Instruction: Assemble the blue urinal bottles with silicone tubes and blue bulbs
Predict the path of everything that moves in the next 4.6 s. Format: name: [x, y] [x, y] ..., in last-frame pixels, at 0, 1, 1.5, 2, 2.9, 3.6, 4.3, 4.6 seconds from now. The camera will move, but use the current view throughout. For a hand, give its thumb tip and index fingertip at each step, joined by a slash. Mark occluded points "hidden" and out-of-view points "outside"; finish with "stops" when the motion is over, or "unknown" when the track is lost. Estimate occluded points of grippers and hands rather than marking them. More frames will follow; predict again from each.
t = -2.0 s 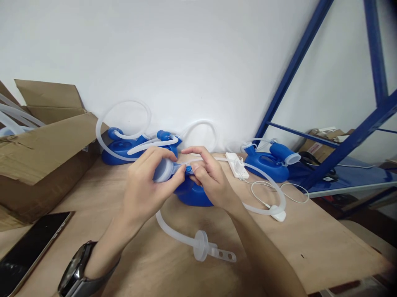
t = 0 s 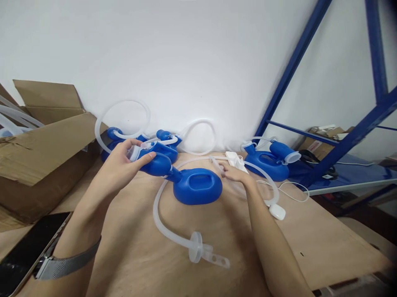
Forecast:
blue bulb with handle: [154, 163] [145, 149] [156, 156] [146, 148] [141, 160] [133, 181] [146, 187] [152, 190]
silicone tube with white cap: [259, 172] [206, 157] [252, 170] [201, 155] [253, 178] [201, 168] [215, 169] [210, 169]
left hand: [156, 152]/[146, 147] [135, 136]/[128, 136] [144, 143]/[137, 139] [133, 139]/[124, 134] [115, 134]/[124, 141] [110, 172]/[116, 161] unknown
right hand: [223, 176]/[215, 164] [219, 167]/[205, 162] [198, 167]/[189, 157] [209, 157]/[200, 152] [198, 163]/[191, 151] [197, 171]/[193, 167] [207, 175]/[199, 173] [200, 175]/[194, 172]

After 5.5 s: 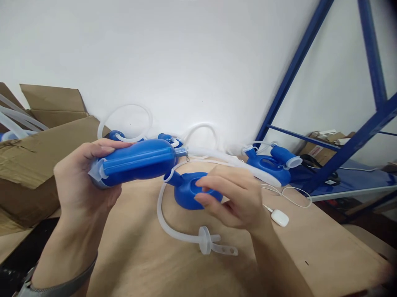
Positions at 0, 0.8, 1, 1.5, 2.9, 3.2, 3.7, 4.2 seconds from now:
blue bulb with handle: [136, 162] [144, 166] [143, 166] [140, 165] hidden [130, 160] [109, 167] [126, 161]
silicone tube with white cap: [248, 167] [242, 169] [241, 171] [239, 172] hidden [208, 162] [209, 165] [146, 230]
left hand: [111, 149]/[113, 150] [117, 150]/[121, 152] [116, 150]/[117, 152] [111, 152]/[116, 156] unknown
right hand: [190, 189]/[189, 183] [190, 165]/[188, 177] [188, 166]/[186, 177] [185, 168]/[184, 181] [194, 186]/[190, 171] [203, 194]/[199, 170] [196, 236]/[188, 238] [200, 226]/[173, 236]

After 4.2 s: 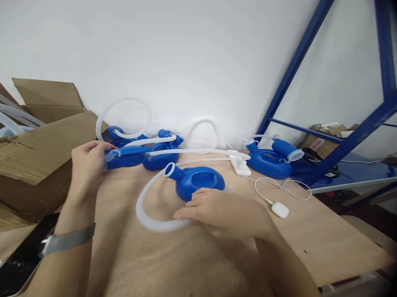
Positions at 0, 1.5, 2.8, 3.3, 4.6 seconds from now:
blue bulb with handle: [126, 157] hidden [128, 167] stops
blue urinal bottle: [200, 181] [200, 181] [199, 185] [200, 189] [201, 197]
silicone tube with white cap: [149, 224] [178, 177] [200, 156] [199, 156] hidden
right hand: [203, 219]/[176, 230] [195, 163]/[190, 161] [192, 170]/[192, 165] [192, 184]/[193, 167] [194, 196]/[192, 180]

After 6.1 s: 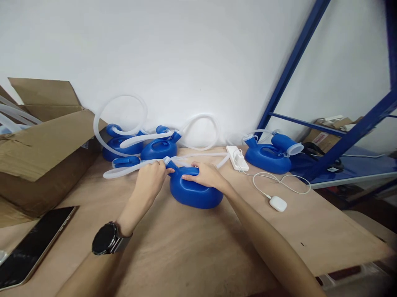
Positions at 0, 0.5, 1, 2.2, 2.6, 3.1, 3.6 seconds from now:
silicone tube with white cap: [121, 172] [126, 171] [126, 171] [128, 179] [118, 178] [122, 186] [123, 188]
left hand: [170, 169]/[159, 170] [173, 175]/[165, 166] [172, 176]/[165, 163] [173, 180]/[164, 172] [179, 173]/[174, 171] [175, 172]/[179, 173] [174, 171]/[179, 173]
right hand: [181, 176]/[189, 169] [183, 180]/[187, 167] [184, 182]/[187, 171] [187, 174]/[190, 174] [189, 165]/[189, 171] [185, 168]/[191, 172] [180, 175]/[180, 169]

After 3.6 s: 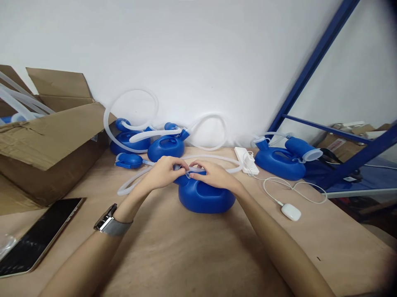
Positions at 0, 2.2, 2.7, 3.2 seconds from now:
blue bulb with handle: [129, 161] [132, 163] [107, 141] [151, 138]
silicone tube with white cap: [130, 183] [144, 183] [142, 168] [195, 154]
left hand: [183, 170]/[188, 172] [132, 166]/[125, 158] [102, 144]/[96, 140] [158, 159]/[142, 116]
right hand: [189, 174]/[188, 168] [210, 181]/[213, 177] [204, 179]/[208, 175] [199, 175]/[215, 178]

